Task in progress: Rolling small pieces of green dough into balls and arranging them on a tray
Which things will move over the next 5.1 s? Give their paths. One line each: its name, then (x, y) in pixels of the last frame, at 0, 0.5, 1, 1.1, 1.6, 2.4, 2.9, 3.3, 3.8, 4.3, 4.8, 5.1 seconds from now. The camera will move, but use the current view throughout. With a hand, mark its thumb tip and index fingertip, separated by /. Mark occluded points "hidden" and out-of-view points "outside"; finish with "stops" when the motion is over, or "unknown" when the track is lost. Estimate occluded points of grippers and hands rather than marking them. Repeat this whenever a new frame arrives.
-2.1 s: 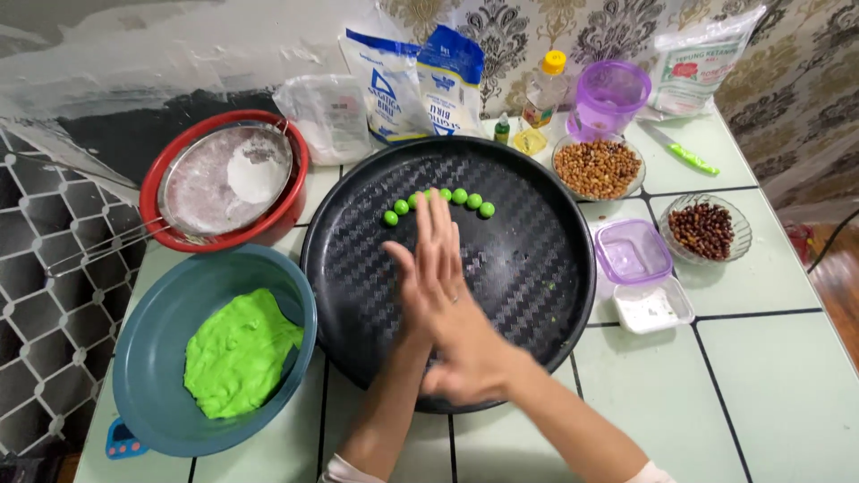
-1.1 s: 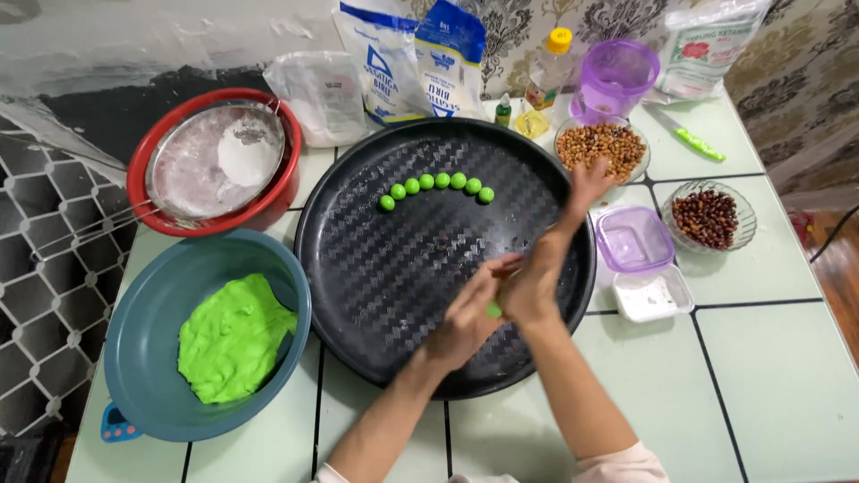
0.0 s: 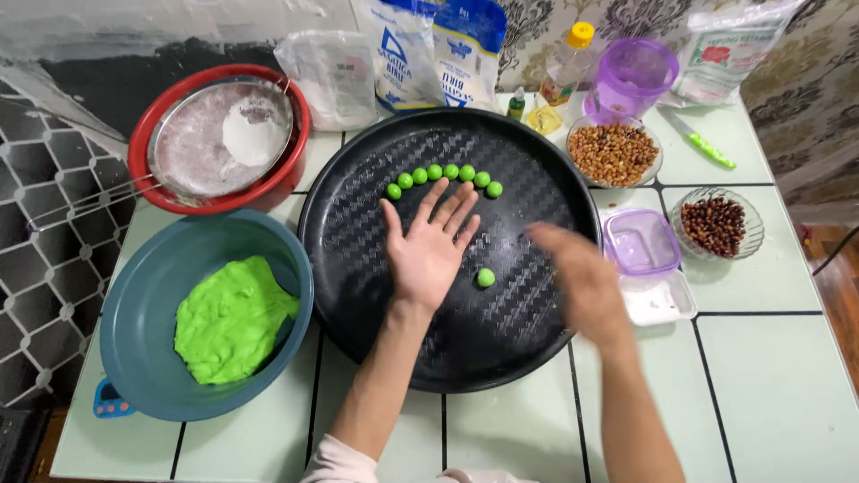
small green dough piece: (485, 278) hidden hidden hidden (444, 283) hidden hidden hidden hidden (464, 309) (453, 308) (433, 299)
left hand: (380, 203)/(450, 181) (399, 217)/(459, 193) (380, 218)/(433, 196) (380, 217)/(428, 197) (410, 219)/(456, 197) (378, 268)/(428, 193) (402, 269)/(449, 215) (394, 255)/(454, 211) (400, 236)/(473, 209) (415, 243)/(495, 216) (398, 242)/(469, 210) (357, 249)/(423, 192)
right hand: (561, 253)/(534, 235) (433, 315)/(435, 275) (483, 293)/(465, 280) (487, 281)/(471, 272) (467, 254)/(452, 212) (422, 262)/(458, 178) (404, 286)/(438, 191) (411, 271)/(449, 181) (413, 275)/(444, 186) (478, 243)/(517, 164) (449, 227)/(469, 169) (451, 284)/(447, 249)

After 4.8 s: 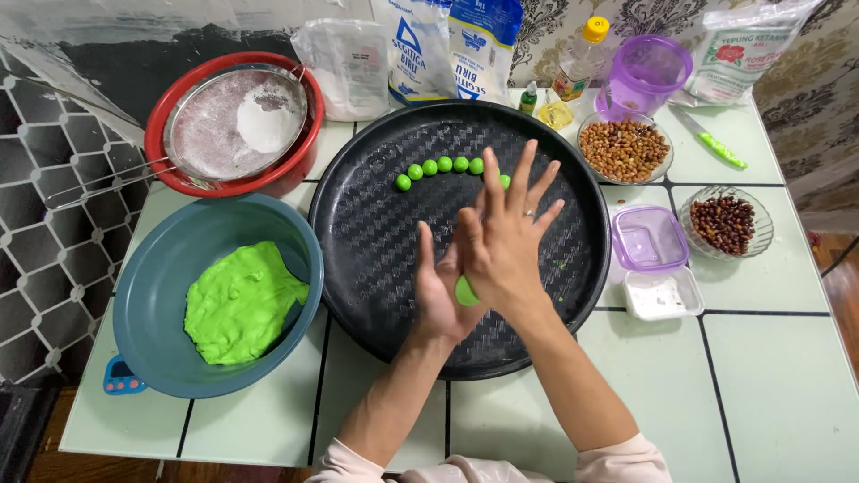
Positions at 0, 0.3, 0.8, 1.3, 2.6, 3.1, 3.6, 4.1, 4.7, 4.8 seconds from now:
small green dough piece: (467, 290) (448, 279) (470, 248) (464, 293) (413, 246) (429, 250) (450, 263) (449, 259) stops
peanut: hidden hidden hidden hidden hidden (571, 168) hidden hidden (456, 250) (455, 249)
left hand: (414, 224)/(484, 194) (374, 229)/(440, 176) (385, 218)/(456, 184) (425, 234)/(485, 209) (382, 197)/(411, 182) (403, 200)/(435, 185) (424, 210)/(464, 197) (419, 207)/(466, 196) (397, 208)/(468, 182) (389, 212)/(466, 176)
right hand: (466, 210)/(487, 153) (465, 266)/(463, 230) (466, 266)/(468, 240) (454, 216)/(483, 163) (613, 165)/(608, 156) (567, 166)/(584, 140) (454, 266)/(449, 253) (450, 270)/(442, 255) (454, 262)/(454, 233) (459, 261)/(460, 219)

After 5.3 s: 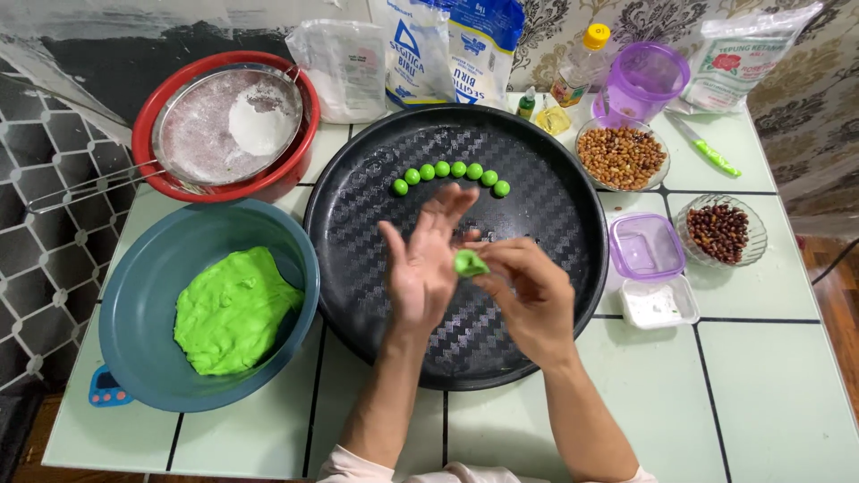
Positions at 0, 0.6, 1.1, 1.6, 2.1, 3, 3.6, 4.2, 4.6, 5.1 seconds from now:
small green dough piece: (470, 263) (491, 249) (496, 244) (493, 247) (489, 248) (500, 244) stops
left hand: (390, 237)/(458, 189) (494, 258)/(494, 234) (488, 250)/(498, 233) (496, 259)/(496, 220) (491, 256)/(494, 232) (511, 276)/(497, 227) (493, 254)/(489, 228) (483, 246)/(485, 233) (494, 255)/(493, 229) (494, 251)/(487, 231)
right hand: (471, 277)/(478, 255) (494, 261)/(496, 239) (509, 249)/(508, 230) (508, 256)/(515, 205) (498, 258)/(493, 229) (505, 254)/(506, 228) (494, 257)/(501, 221) (499, 256)/(502, 222) (501, 251)/(499, 228) (501, 254)/(499, 231)

